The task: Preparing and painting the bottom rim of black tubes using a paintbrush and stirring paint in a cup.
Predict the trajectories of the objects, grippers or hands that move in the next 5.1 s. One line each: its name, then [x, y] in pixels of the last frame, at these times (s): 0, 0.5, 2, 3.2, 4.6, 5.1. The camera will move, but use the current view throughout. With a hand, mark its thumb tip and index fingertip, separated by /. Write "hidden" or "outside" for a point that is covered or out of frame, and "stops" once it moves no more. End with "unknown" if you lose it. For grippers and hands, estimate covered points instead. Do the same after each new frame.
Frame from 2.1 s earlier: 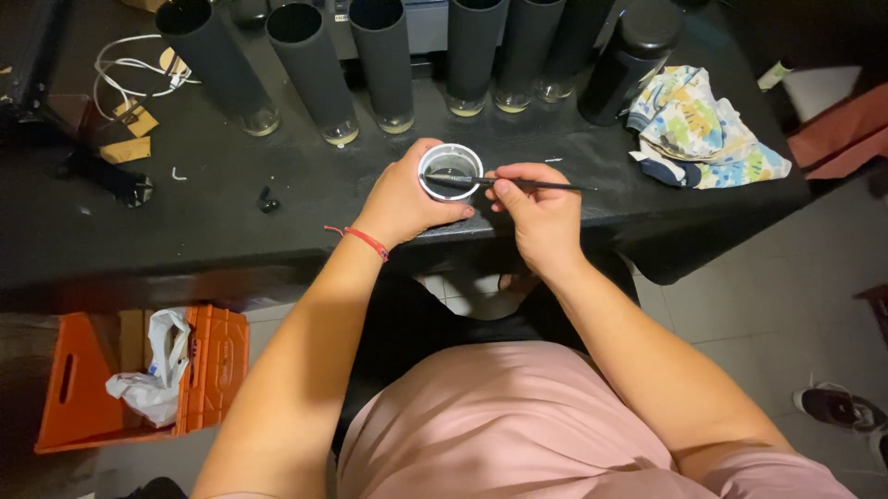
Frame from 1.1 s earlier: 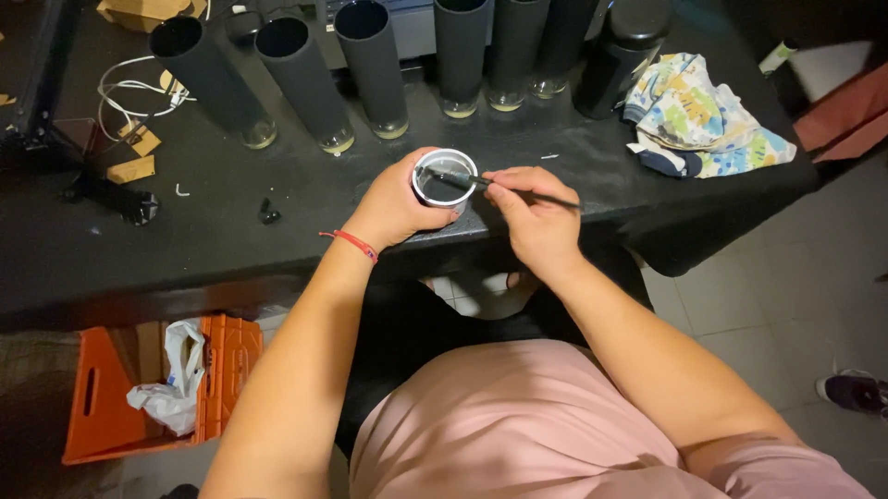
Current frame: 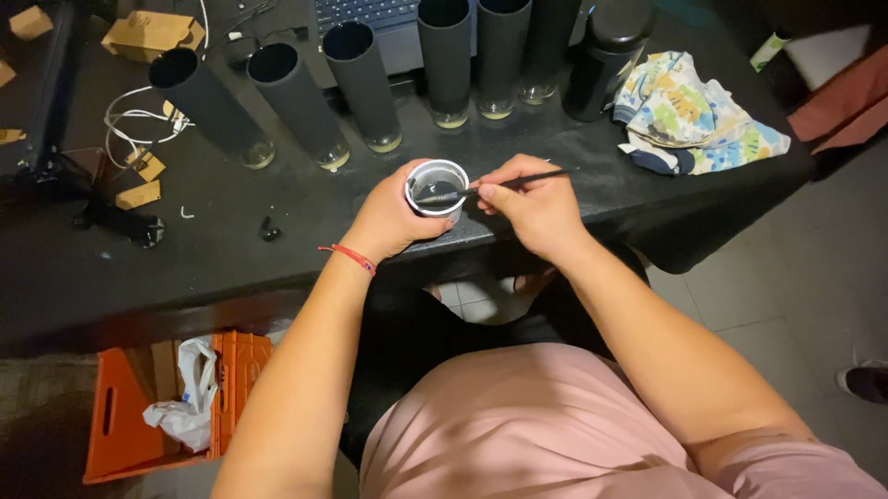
black-handled paintbrush: [493, 186] [489, 202] [489, 220] stops
right hand: [480, 189]/[481, 183] [467, 200]/[465, 195] [471, 210]/[484, 221] [466, 211]/[470, 217] [463, 206]/[461, 204] [464, 207]/[461, 206]

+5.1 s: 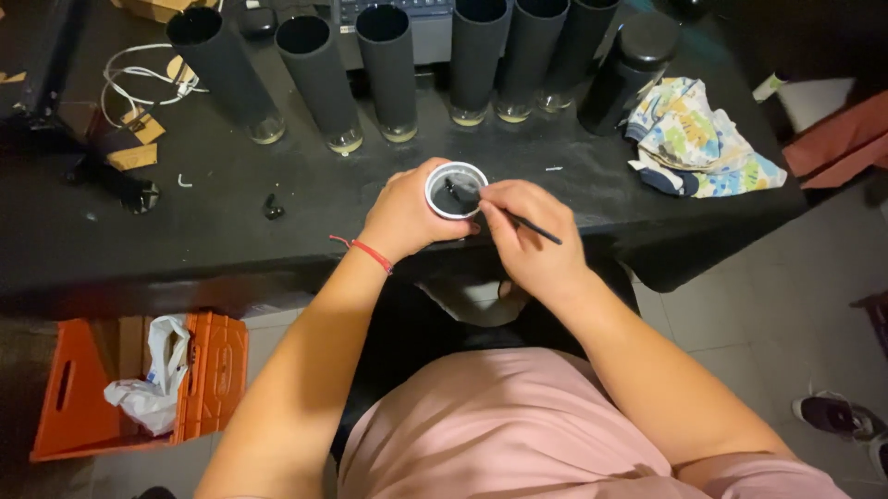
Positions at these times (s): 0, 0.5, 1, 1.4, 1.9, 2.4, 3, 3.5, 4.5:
black-handled paintbrush: [505, 213] [493, 222] [511, 205] [517, 215] [524, 211] [517, 218] [511, 222] [513, 219] [513, 215]
right hand: [484, 202]/[482, 201] [474, 212]/[473, 214] [486, 200]/[494, 198] [495, 205]/[497, 201] [503, 200]/[504, 197] [517, 212]/[503, 199] [495, 218]/[490, 213] [496, 207]/[504, 210] [493, 211]/[496, 209]

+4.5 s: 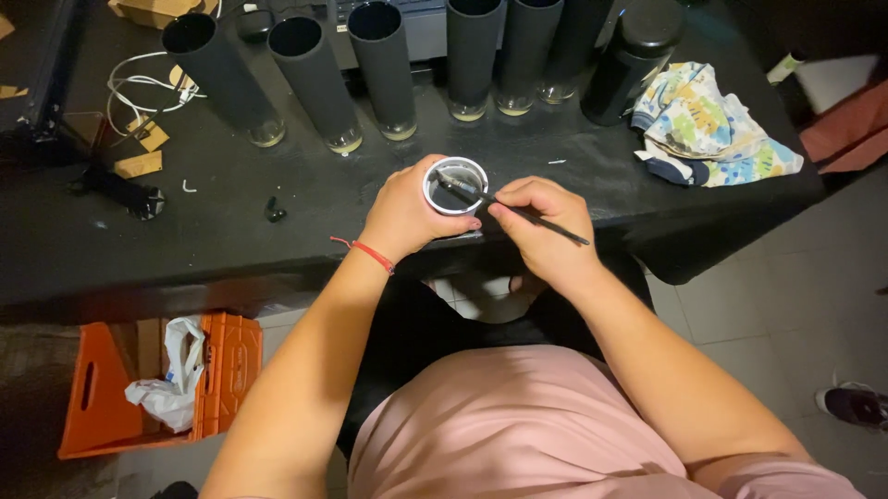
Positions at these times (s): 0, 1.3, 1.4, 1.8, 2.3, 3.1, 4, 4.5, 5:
black-handled paintbrush: [513, 211] [517, 218] [506, 223] [513, 217] [513, 235] [506, 222] [508, 210] [508, 218] [509, 223]
right hand: [493, 207]/[496, 205] [491, 200]/[507, 222] [481, 208]/[491, 218] [493, 208]/[492, 206] [493, 219]/[496, 226] [487, 205]/[493, 216] [481, 198]/[486, 204] stops

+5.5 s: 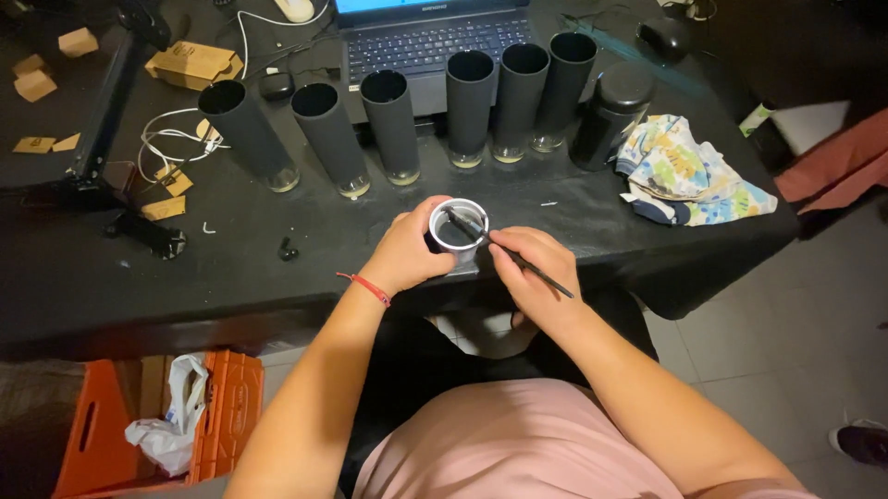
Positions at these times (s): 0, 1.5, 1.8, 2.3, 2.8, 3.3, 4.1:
left hand: [456, 266]/[455, 204] [478, 273]/[455, 214] stops

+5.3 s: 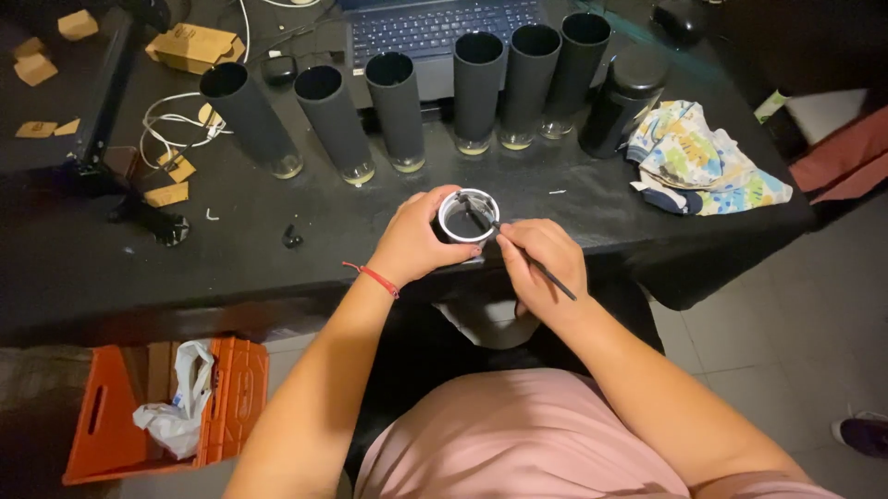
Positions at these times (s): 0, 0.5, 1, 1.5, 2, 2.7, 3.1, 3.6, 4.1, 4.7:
black-handled paintbrush: [520, 252] [520, 252] [510, 258] [519, 256] [521, 251] [529, 240] [518, 257] [551, 260] [575, 244] [581, 245]
right hand: [502, 238]/[500, 234] [498, 242]/[495, 237] [491, 245]/[489, 246] [493, 241]/[491, 241] [499, 238]/[495, 238] [500, 227]/[512, 228] [499, 245]/[497, 243] [526, 243]/[519, 242] [544, 227]/[541, 221] [552, 232]/[547, 228]

